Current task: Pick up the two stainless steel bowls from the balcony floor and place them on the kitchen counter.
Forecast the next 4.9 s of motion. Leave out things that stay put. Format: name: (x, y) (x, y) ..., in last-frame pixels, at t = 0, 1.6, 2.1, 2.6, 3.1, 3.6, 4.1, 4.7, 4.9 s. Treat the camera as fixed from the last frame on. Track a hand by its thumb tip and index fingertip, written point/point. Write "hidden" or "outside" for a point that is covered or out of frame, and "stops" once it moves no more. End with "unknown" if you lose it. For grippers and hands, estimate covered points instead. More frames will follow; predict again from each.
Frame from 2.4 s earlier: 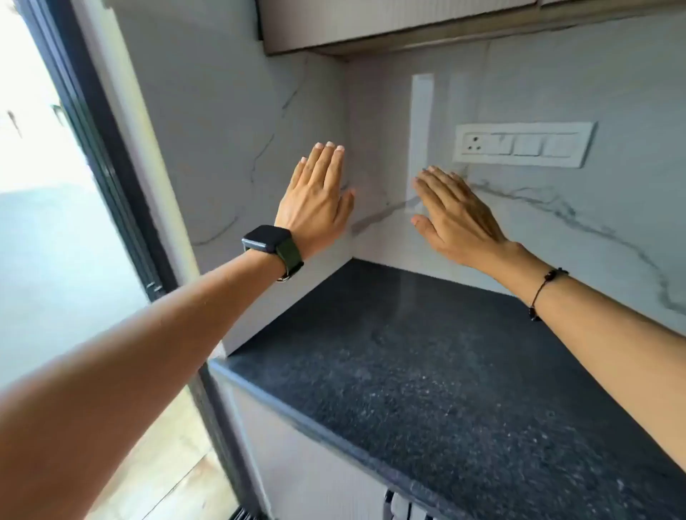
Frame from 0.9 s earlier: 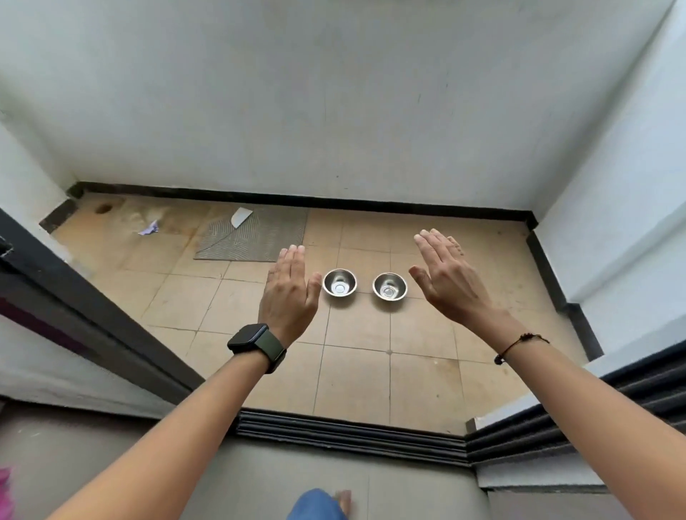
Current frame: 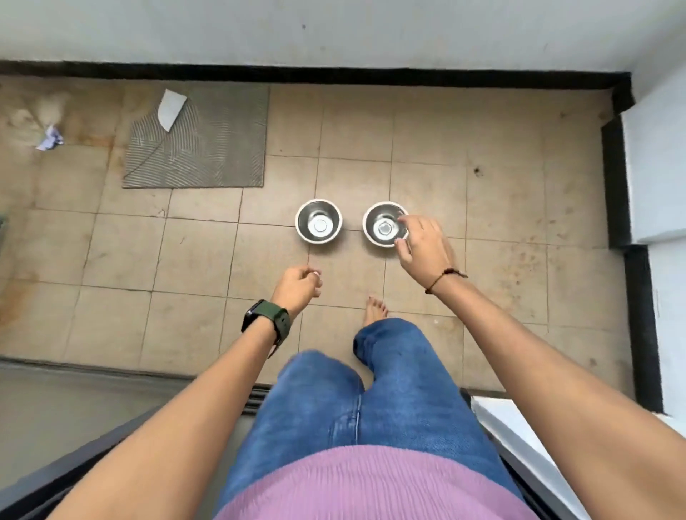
stainless steel bowl: (318, 221) hidden (331, 195) (373, 138) (530, 220) outside outside hidden hidden
stainless steel bowl: (385, 224) (389, 228) (391, 211) (455, 175) (577, 378) outside outside hidden hidden
right hand: (402, 239)/(401, 222) (390, 244)/(393, 248) (393, 232)/(394, 231) (444, 211)/(451, 203) (512, 397)/(529, 408) outside outside unknown

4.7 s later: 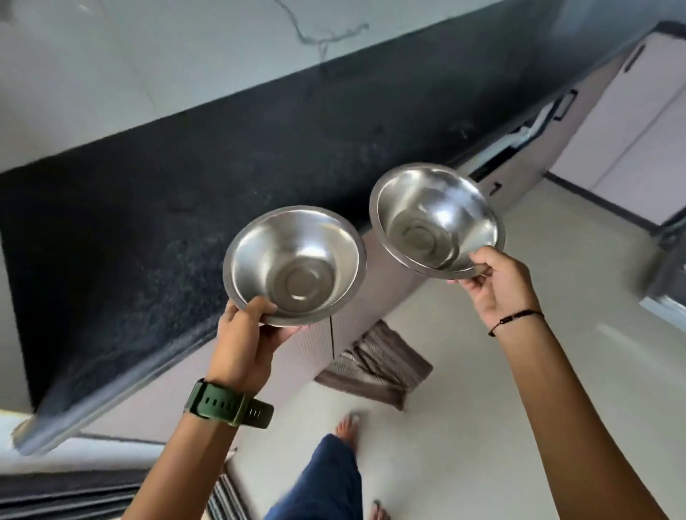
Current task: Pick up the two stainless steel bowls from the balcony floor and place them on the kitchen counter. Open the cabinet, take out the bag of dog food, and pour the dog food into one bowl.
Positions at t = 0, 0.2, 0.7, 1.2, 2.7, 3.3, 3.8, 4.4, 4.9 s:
stainless steel bowl: (295, 265) (272, 200) (222, 155) (214, 136) hidden hidden hidden hidden hidden
stainless steel bowl: (436, 221) (391, 163) (317, 114) (311, 95) hidden hidden hidden hidden hidden
left hand: (276, 304)/(276, 281) (261, 232)/(255, 215) (218, 177)/(208, 171) (215, 154)/(207, 155) outside outside unknown
right hand: (466, 254)/(466, 253) (420, 187)/(419, 178) (342, 125)/(336, 113) (334, 102)/(328, 91) outside outside unknown

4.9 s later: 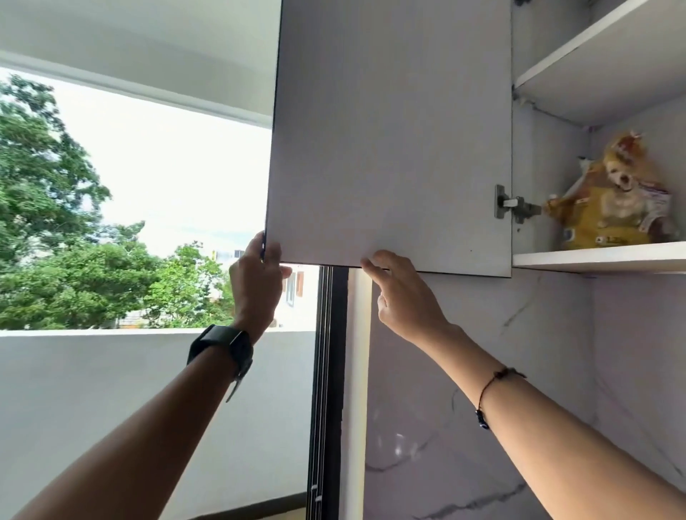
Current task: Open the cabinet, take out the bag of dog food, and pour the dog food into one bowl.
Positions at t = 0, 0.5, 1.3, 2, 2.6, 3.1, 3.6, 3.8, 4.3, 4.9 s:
cabinet door with WS 19 label: (391, 134) (406, 175) stops
left hand: (269, 239)/(278, 232) (397, 281)/(389, 238) outside unknown
right hand: (388, 290)/(364, 259) (473, 296)/(455, 267) outside unknown

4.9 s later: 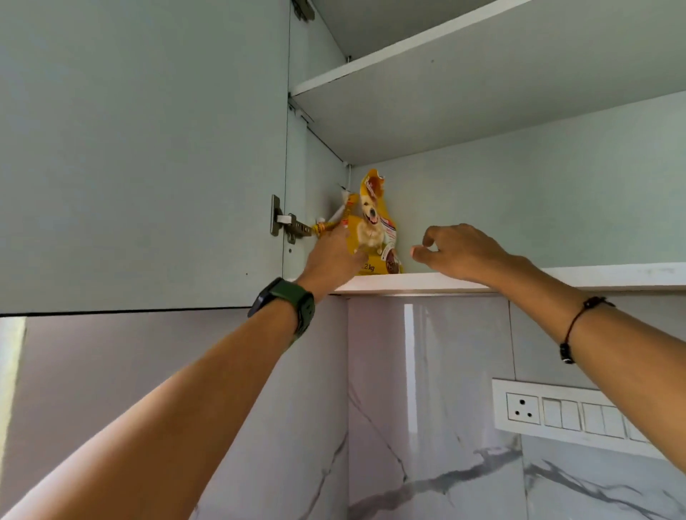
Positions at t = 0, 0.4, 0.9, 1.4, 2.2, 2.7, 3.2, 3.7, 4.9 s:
yellow Pedigree dog food bag: (368, 228) (365, 229) (364, 233) (361, 221) (351, 208) (354, 202) (384, 283) outside outside
left hand: (367, 251)/(364, 242) (380, 263)/(359, 250) (361, 265)/(347, 252) (340, 246)/(338, 251) (370, 253)/(298, 221) (360, 232)/(321, 227) (400, 404)/(338, 315) outside unknown
right hand: (406, 244)/(422, 241) (406, 238)/(425, 248) (408, 235)/(437, 258) (420, 231)/(435, 247) (389, 185)/(382, 227) (393, 182)/(374, 222) (450, 276)/(410, 308) outside unknown

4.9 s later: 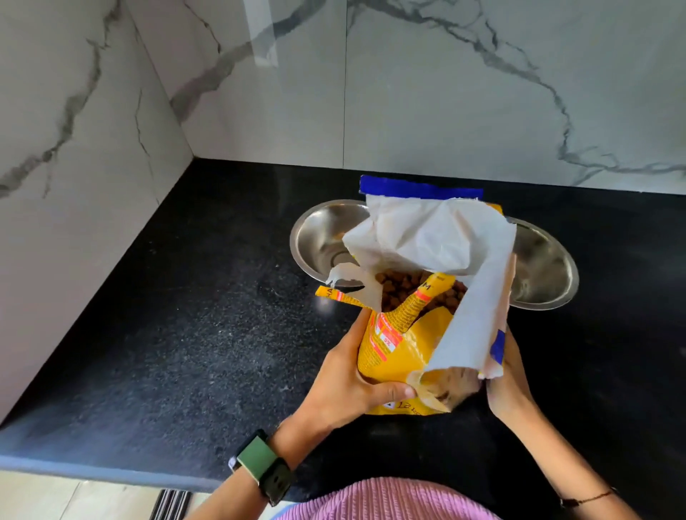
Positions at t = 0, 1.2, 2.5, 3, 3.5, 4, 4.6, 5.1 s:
yellow Pedigree dog food bag: (426, 300) (453, 254) (445, 261) (448, 262) (451, 259) (469, 262) (470, 255) (468, 250)
left hand: (416, 396)/(387, 303) (465, 291)/(438, 265) (459, 295)/(439, 276) (464, 298)/(439, 275) (475, 299)/(441, 277) (512, 307)/(457, 277) (504, 291)/(466, 276) (503, 284)/(467, 271)
right hand: (449, 326)/(462, 302) (502, 216)/(479, 228) (481, 223)/(463, 228) (489, 227)/(470, 227) (495, 223)/(477, 221) (515, 223)/(498, 208) (510, 216)/(490, 212) (511, 212)/(490, 205)

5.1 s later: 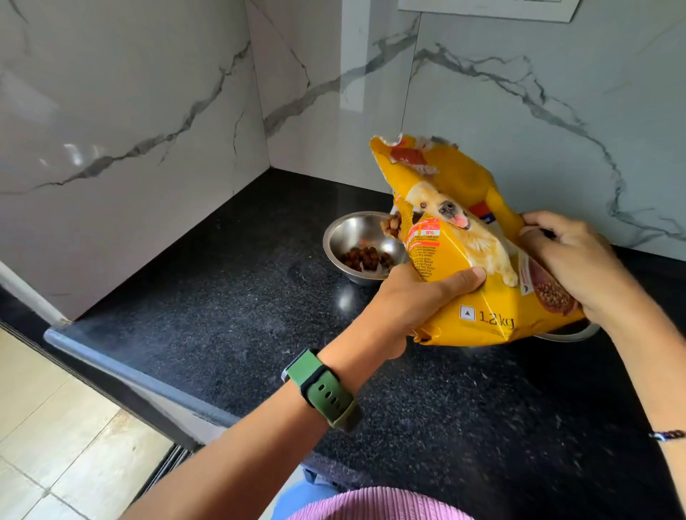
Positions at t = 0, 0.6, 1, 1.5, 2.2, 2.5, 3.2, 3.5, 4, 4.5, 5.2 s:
yellow Pedigree dog food bag: (467, 250) (465, 250) (468, 241) (460, 245) (450, 252) (449, 241) (460, 249) (457, 239) (450, 248) (459, 245) (456, 229)
left hand: (485, 272)/(462, 266) (479, 268)/(464, 262) (476, 263)/(464, 257) (470, 265)/(458, 257) (450, 256)/(437, 259) (458, 261)/(441, 255) (462, 256)/(448, 256) (470, 258)/(452, 253) (466, 263)/(453, 262) (473, 265)/(458, 261) (475, 254)/(453, 248)
right hand: (515, 225)/(498, 218) (512, 220)/(497, 214) (513, 213)/(504, 202) (512, 220)/(502, 207) (487, 226)/(476, 220) (500, 217)/(493, 206) (501, 220)/(487, 213) (508, 214)/(499, 200) (504, 219)/(497, 206) (516, 214)/(509, 199) (515, 210)/(509, 197)

